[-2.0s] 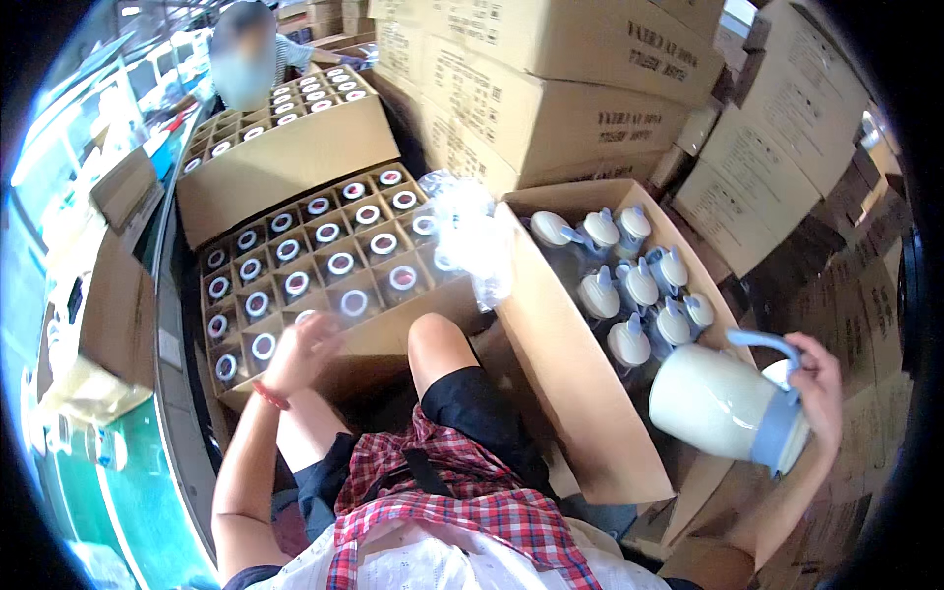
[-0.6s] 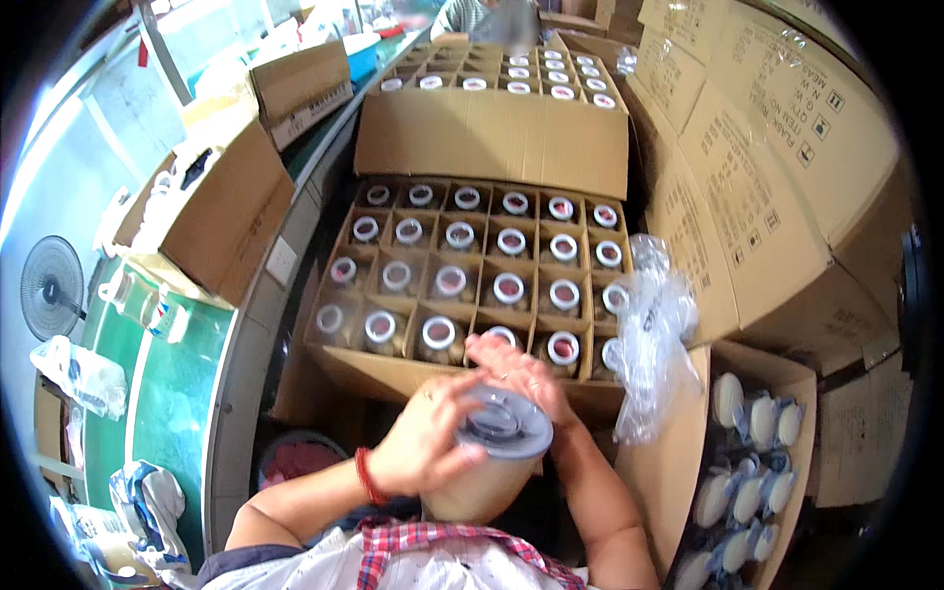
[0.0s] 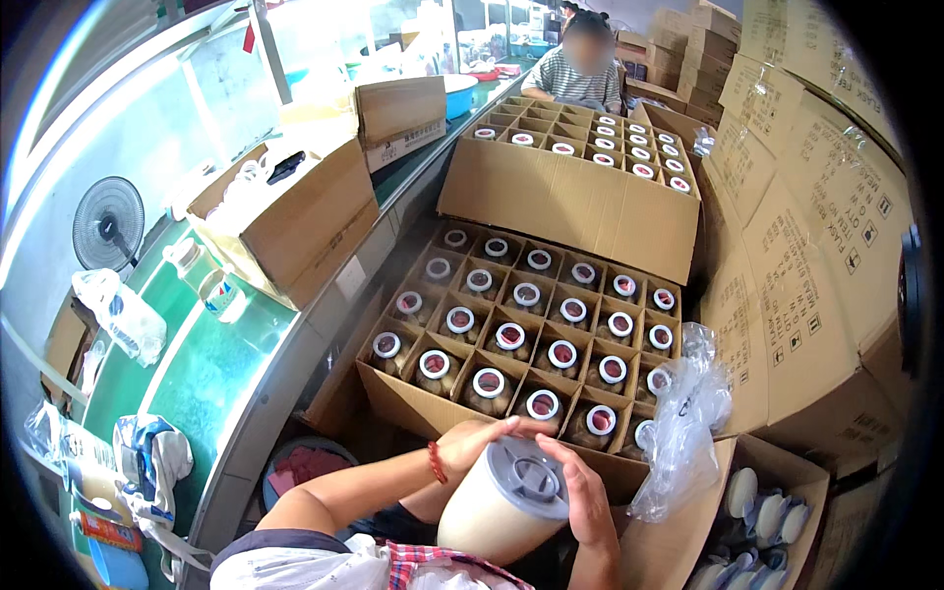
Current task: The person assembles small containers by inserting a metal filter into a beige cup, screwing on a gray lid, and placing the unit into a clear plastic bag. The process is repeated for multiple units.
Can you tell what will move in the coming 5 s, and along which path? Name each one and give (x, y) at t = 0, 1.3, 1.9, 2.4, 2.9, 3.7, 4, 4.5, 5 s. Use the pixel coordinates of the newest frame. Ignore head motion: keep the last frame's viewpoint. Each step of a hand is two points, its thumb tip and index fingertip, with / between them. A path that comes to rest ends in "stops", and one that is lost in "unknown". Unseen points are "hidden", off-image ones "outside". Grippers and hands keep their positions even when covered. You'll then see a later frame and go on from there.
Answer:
beige jug body with blue handle: (494, 513) (476, 454) (488, 491) (479, 488) stops
gray round screw lid: (527, 475) (461, 418) (494, 425) (491, 424) (491, 366) (439, 315) (447, 318) (452, 337) (447, 298)
silvery glass flask liner with white ring: (597, 423) (597, 423) (597, 423) (597, 423) (597, 423) (597, 423) (600, 422) (604, 411) (524, 333)
left hand: (516, 416)/(544, 424) (531, 505)/(554, 438) (477, 447)/(503, 385) (449, 397)/(480, 333) (474, 374)/(473, 351) (425, 311)/(430, 314) (423, 326)/(448, 328) (479, 343)/(521, 360) (493, 310)/(538, 315)
right hand: (575, 459)/(547, 439) (502, 380)/(467, 385) (554, 386)/(521, 383) (565, 361)/(533, 365) (530, 355)/(511, 342) (517, 357)/(542, 336) (598, 430)/(606, 413) (603, 421)/(611, 413) (516, 379)/(491, 343)

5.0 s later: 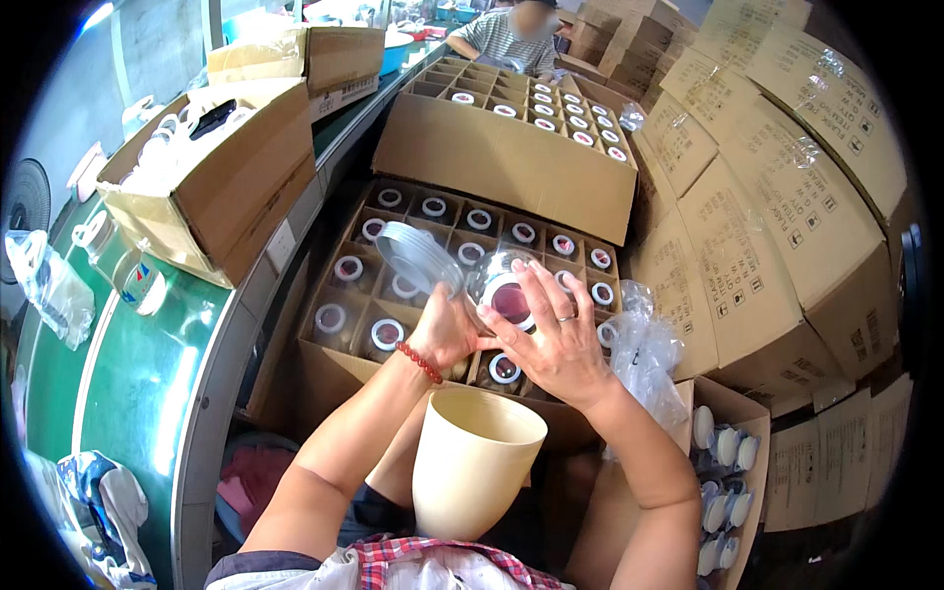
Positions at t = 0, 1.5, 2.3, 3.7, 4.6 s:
gray round screw lid: (419, 260) (390, 314) (497, 344) (484, 396) (514, 403)
silvery glass flask liner with white ring: (503, 292) (474, 428) (481, 429) hidden hidden
left hand: (456, 270)/(502, 274) (430, 331)/(469, 325) (448, 357)/(466, 338) (428, 386)/(453, 402) (469, 417)/(472, 417)
right hand: (505, 340)/(488, 305) (488, 443)/(487, 415) (573, 344)/(530, 337) (494, 439)/(491, 427) (551, 427)/(527, 428)

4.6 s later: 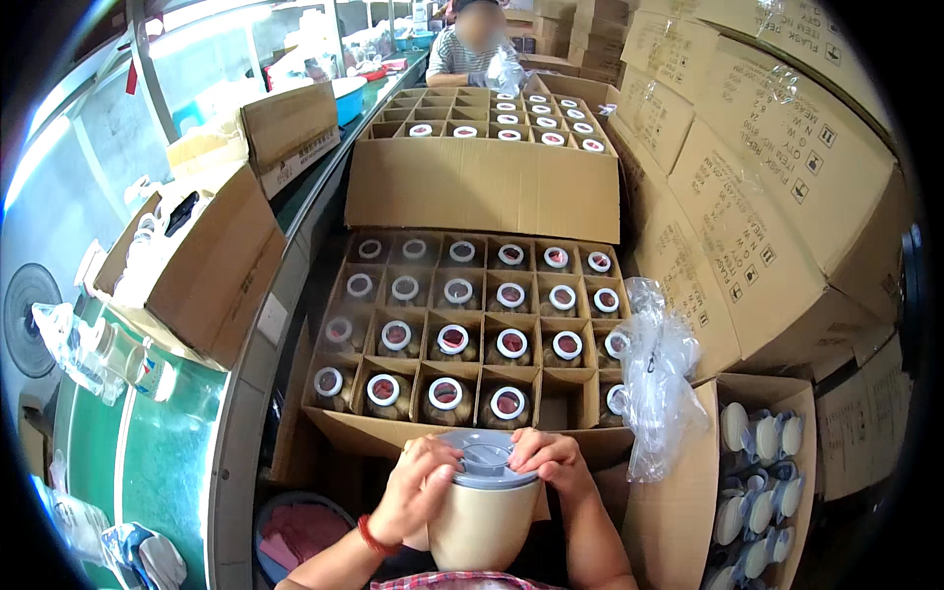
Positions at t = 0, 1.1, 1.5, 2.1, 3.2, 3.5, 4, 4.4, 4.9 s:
beige jug body with blue handle: (481, 513) (461, 511) (471, 504) (473, 504) (474, 518) (455, 523) (454, 520) (482, 522) (484, 520)
gray round screw lid: (484, 457) (461, 455) (470, 446) (474, 455) (481, 450) (462, 464) (457, 466) (506, 467) (500, 455)
left hand: (453, 469)/(459, 467) (417, 463)/(439, 460) (439, 441)/(441, 456) (425, 449)/(452, 449) (492, 488)/(499, 470) (404, 461)/(421, 470) (396, 461)/(421, 476) (485, 493)/(493, 487) (510, 491)/(507, 484)
right hand: (541, 469)/(519, 471) (491, 477)/(485, 471) (506, 458)/(499, 458) (534, 459)/(518, 464) (489, 399)/(446, 423) (504, 454)/(485, 443) (508, 456)/(489, 446) (506, 418)/(461, 441) (512, 417)/(473, 434)

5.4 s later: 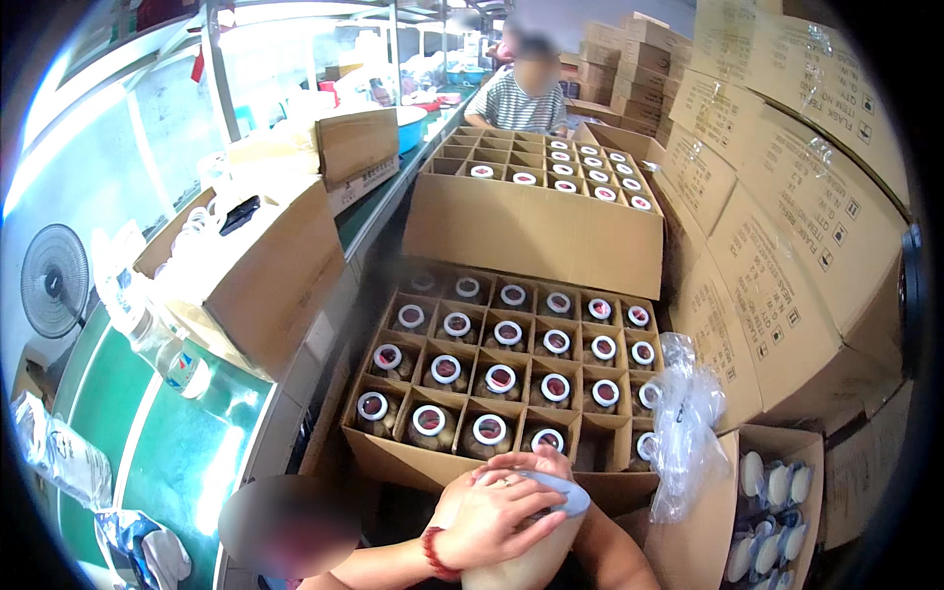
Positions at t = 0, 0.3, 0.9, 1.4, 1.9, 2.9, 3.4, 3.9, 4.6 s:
beige jug body with blue handle: (519, 546) (508, 552) (505, 556) (502, 558) (512, 589) (497, 538) stops
gray round screw lid: (534, 491) (520, 501) (517, 505) (513, 508) (540, 582) (549, 479) (554, 496) stops
clear plastic bag with printed warning: (686, 425) (686, 425) (686, 425) (686, 425) (686, 425) (686, 425) (649, 471) (629, 443) (568, 444)
left hand: (547, 515)/(547, 502) (471, 486)/(485, 501) (461, 487)/(476, 504) (458, 497)/(474, 511) (506, 525)/(515, 530) (435, 551)/(449, 506) (499, 500)/(501, 454) (597, 441)/(612, 412) (475, 478)/(488, 459)
right hand: (545, 442)/(495, 468) (587, 493)/(549, 486) (565, 483)/(535, 482) (537, 490)/(509, 487) outside/(566, 580) (688, 525)/(670, 519) (616, 518)/(622, 508) (604, 496)/(603, 490) (582, 526)/(587, 516)

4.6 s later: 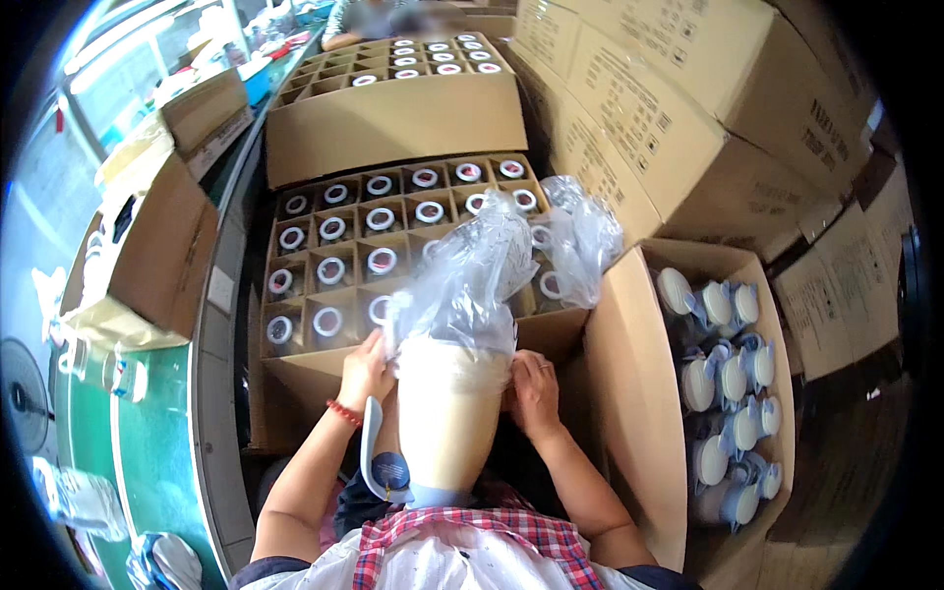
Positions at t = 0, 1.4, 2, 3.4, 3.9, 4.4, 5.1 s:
beige jug body with blue handle: (447, 420) (447, 420) (429, 405) (67, 410) (84, 391) (97, 363) (98, 369)
gray round screw lid: (456, 344) (456, 344) (438, 332) hidden hidden hidden hidden
clear plastic bag with printed warning: (460, 295) (377, 379) (427, 403) (60, 406) (80, 387) (98, 365) (97, 371)
beige jug body with blue handle: (723, 503) (723, 503) (723, 503) hidden (417, 413) (399, 399) (402, 381)
gray round screw lid: hidden hidden hidden hidden (341, 352) (344, 355) (362, 344)
left hand: (388, 358)/(393, 334) (324, 421)/(323, 412) (367, 496)/(373, 472) (73, 395)/(81, 419) (77, 393)/(71, 391) (112, 392)/(118, 402) (124, 407)/(114, 394)
right hand: (513, 380)/(512, 367) (469, 461)/(467, 448) (513, 535)/(507, 526) unknown

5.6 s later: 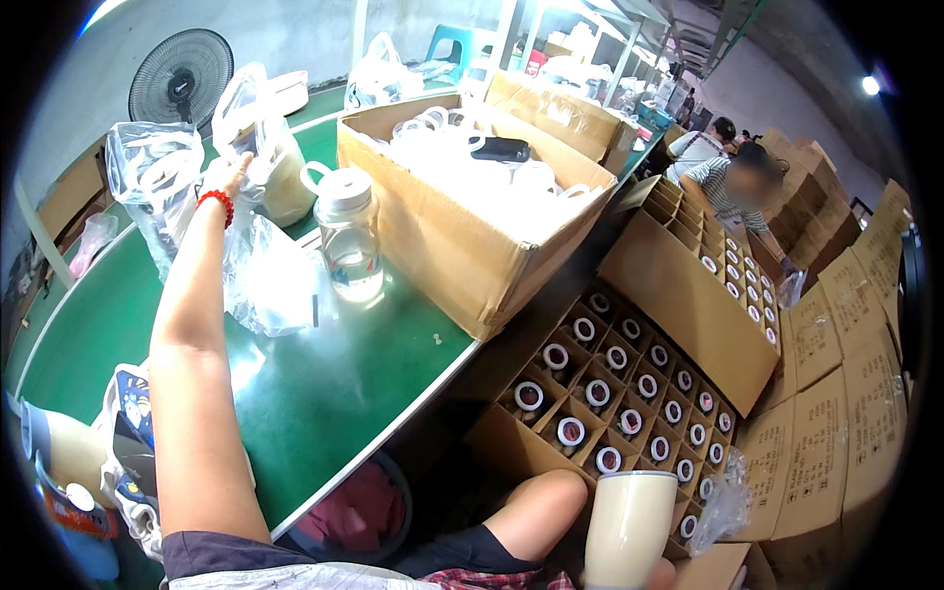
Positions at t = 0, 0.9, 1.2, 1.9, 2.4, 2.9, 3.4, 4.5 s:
beige jug body with blue handle: (268, 165) (337, 137) stops
clear plastic bag with printed warning: (260, 147) (329, 113) stops
beige jug body with blue handle: (630, 531) (571, 582) outside (662, 567) (661, 568) (678, 553) (664, 554) (664, 554)
gray round screw lid: (637, 473) (589, 518) (645, 548) (658, 546) (652, 544) (656, 538) (641, 532) (622, 421)
crumpled clear plastic bag: (271, 274) outside outside (521, 521) (620, 531) stops
left hand: (253, 153)/(237, 165) (582, 529)/(581, 514) (639, 548)/(640, 541) (590, 520)/(589, 510) (644, 480)/(647, 483) (653, 537)/(654, 508) (645, 477)/(643, 466) (628, 453)/(642, 476)
right hand: (620, 539)/(624, 520) (581, 568)/(586, 551) (645, 554)/(641, 546) (668, 554)/(653, 557) (689, 539)/(651, 552) (693, 516)/(668, 487) (702, 516)/(674, 500) (663, 477)/(668, 472)

